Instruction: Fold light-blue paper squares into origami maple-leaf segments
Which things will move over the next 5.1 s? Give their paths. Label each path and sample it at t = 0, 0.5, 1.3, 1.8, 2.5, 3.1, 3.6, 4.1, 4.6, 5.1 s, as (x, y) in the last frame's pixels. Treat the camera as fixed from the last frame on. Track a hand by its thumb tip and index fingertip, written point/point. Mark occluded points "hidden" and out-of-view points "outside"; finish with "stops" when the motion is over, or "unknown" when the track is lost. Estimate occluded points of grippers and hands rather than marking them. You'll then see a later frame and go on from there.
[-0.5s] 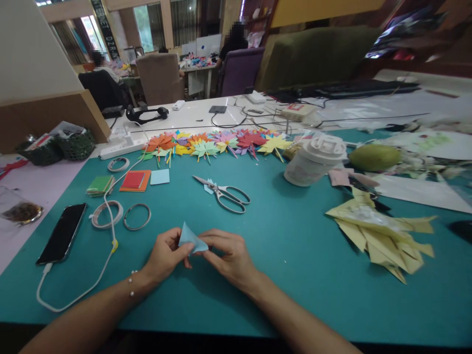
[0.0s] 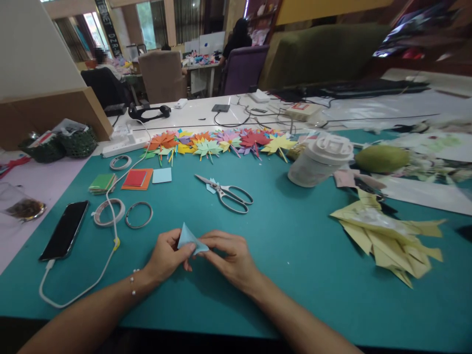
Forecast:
left hand: (198, 243)/(193, 248) (197, 243)/(192, 249) (193, 239)/(189, 251) (192, 238)/(187, 251) (191, 239)/(187, 251) (191, 239)/(187, 251) (189, 238)/(185, 251) (193, 241)/(185, 255) (195, 245)/(188, 260) (197, 245)/(195, 256)

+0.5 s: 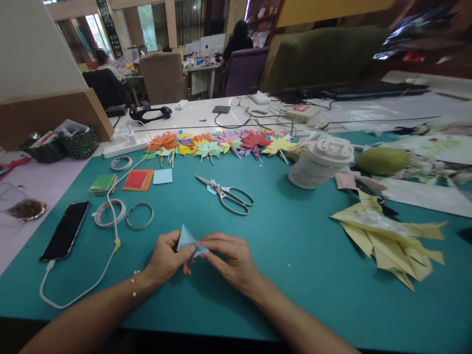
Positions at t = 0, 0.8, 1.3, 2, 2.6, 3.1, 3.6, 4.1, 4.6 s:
left hand: (198, 245)/(192, 251) (193, 241)/(190, 253) (192, 240)/(188, 252) (192, 240)/(187, 252) (192, 240)/(188, 253) (190, 240)/(186, 253) (193, 243)/(186, 256) (195, 246)/(189, 262) (197, 247)/(195, 258)
right hand: (200, 248)/(192, 249) (201, 249)/(193, 251) (202, 251)/(195, 253) (203, 252)/(195, 252) (202, 251)/(195, 252) (202, 251)/(195, 250) (201, 251)/(197, 254) stops

